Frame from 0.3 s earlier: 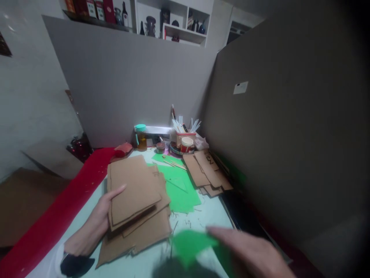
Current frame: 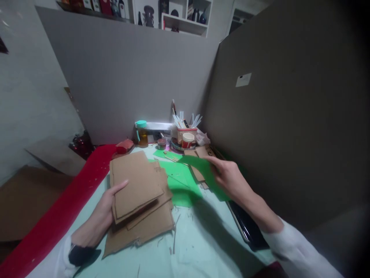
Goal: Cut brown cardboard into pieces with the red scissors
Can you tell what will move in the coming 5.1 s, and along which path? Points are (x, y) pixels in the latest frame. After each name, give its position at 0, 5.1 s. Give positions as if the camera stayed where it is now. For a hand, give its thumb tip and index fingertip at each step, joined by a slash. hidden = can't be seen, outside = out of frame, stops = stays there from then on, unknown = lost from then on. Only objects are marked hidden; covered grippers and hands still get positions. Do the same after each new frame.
left hand: (131, 185)/(134, 182) (128, 177)/(130, 172)

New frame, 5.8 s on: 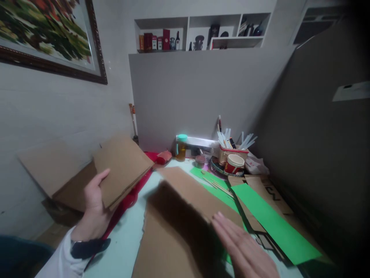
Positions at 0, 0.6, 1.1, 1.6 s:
red scissors: (128, 201) (128, 201) (128, 201) (121, 232)
stack of brown cardboard pieces: (123, 168) (188, 223) (252, 214) (250, 221)
brown cardboard sheet with printed symbols: (194, 195) (151, 205) (186, 225) (183, 222)
left hand: (114, 172)/(117, 171) (180, 213)/(182, 210) (162, 215)/(164, 214) (148, 209)/(146, 193)
right hand: (231, 250)/(214, 229) (207, 239)/(201, 215) (268, 214)/(270, 205) (274, 222)/(273, 209)

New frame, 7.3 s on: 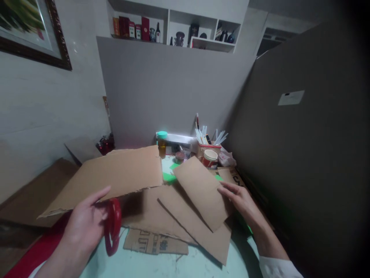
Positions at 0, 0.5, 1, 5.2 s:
red scissors: (113, 222) (121, 230) (129, 237) (134, 266)
stack of brown cardboard pieces: (202, 193) (183, 226) (208, 190) (169, 198)
brown cardboard sheet with printed symbols: (110, 178) (120, 180) (129, 181) hidden
right hand: (217, 187)/(212, 184) (206, 212)/(204, 208) (225, 186)/(225, 190) (200, 199)/(201, 186)

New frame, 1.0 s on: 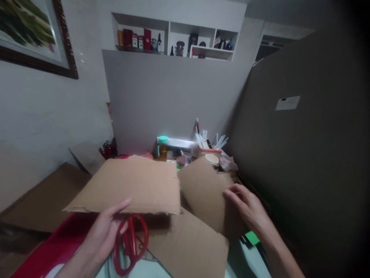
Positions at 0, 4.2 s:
red scissors: (131, 241) (136, 269)
stack of brown cardboard pieces: (209, 195) (170, 202)
left hand: (133, 203)/(130, 202) (152, 227)/(146, 256)
right hand: (226, 191)/(226, 195) (201, 204)/(202, 191)

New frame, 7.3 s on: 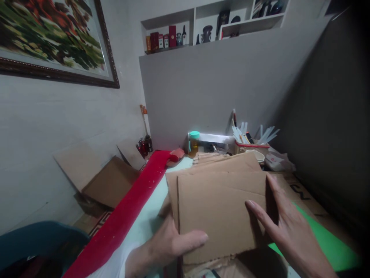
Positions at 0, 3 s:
left hand: (210, 237)/(201, 192) (205, 245)/(205, 237)

